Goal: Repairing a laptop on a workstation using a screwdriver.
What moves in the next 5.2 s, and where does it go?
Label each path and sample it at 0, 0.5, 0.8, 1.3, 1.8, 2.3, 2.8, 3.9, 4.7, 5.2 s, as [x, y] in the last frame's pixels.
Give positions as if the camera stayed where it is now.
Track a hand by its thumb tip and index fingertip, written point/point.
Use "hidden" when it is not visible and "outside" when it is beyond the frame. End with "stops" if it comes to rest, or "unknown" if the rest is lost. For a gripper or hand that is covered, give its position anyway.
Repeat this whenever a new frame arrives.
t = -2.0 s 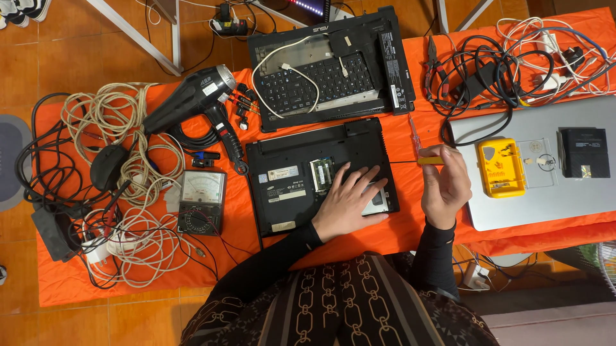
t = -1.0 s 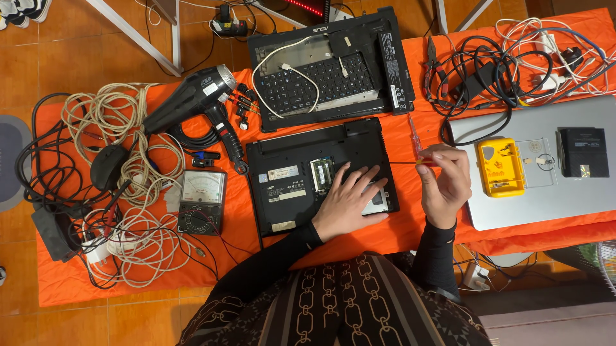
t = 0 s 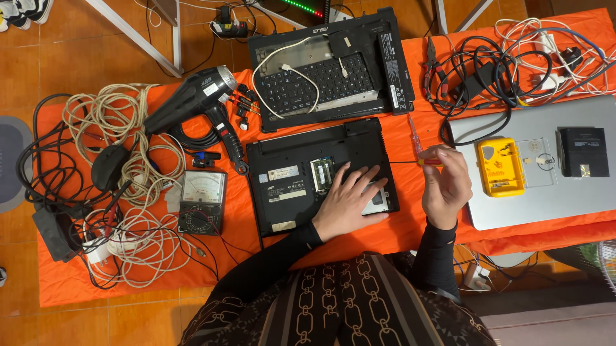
yellow and red screwdriver: [422, 161] [422, 162] [422, 161] [422, 163] [423, 163] [428, 156] [443, 157] [595, 166] [590, 185] [567, 169]
left hand: [386, 217]/[383, 180] [386, 217]/[383, 180] [386, 218]/[383, 180] [386, 218]/[383, 181] [385, 218]/[383, 181] [386, 213]/[381, 175] [384, 208]/[380, 173] [385, 204]/[385, 170] [376, 208]/[373, 171] [377, 208]/[371, 169]
right hand: [424, 163]/[435, 150] [416, 163]/[434, 151] [422, 164]/[439, 148] [419, 164]/[439, 149] [421, 164]/[442, 150] [429, 159]/[448, 149] [449, 159]/[475, 152] [609, 171]/outside [612, 187]/outside [597, 173]/outside

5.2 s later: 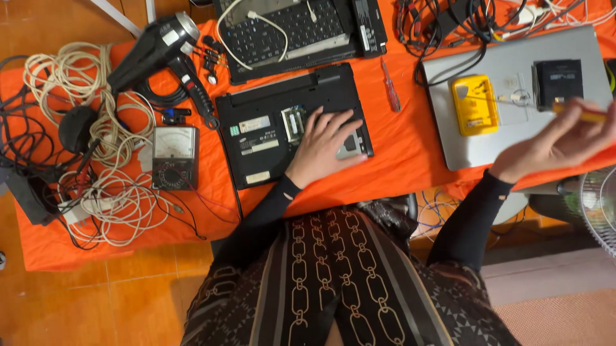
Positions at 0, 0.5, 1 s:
yellow and red screwdriver: [551, 108] [463, 31] hidden
left hand: [363, 161]/[357, 123] [322, 91]/[314, 67] [312, 95]/[308, 82]
right hand: [580, 108]/[611, 104] [476, 18]/outside [411, 30]/[412, 39]

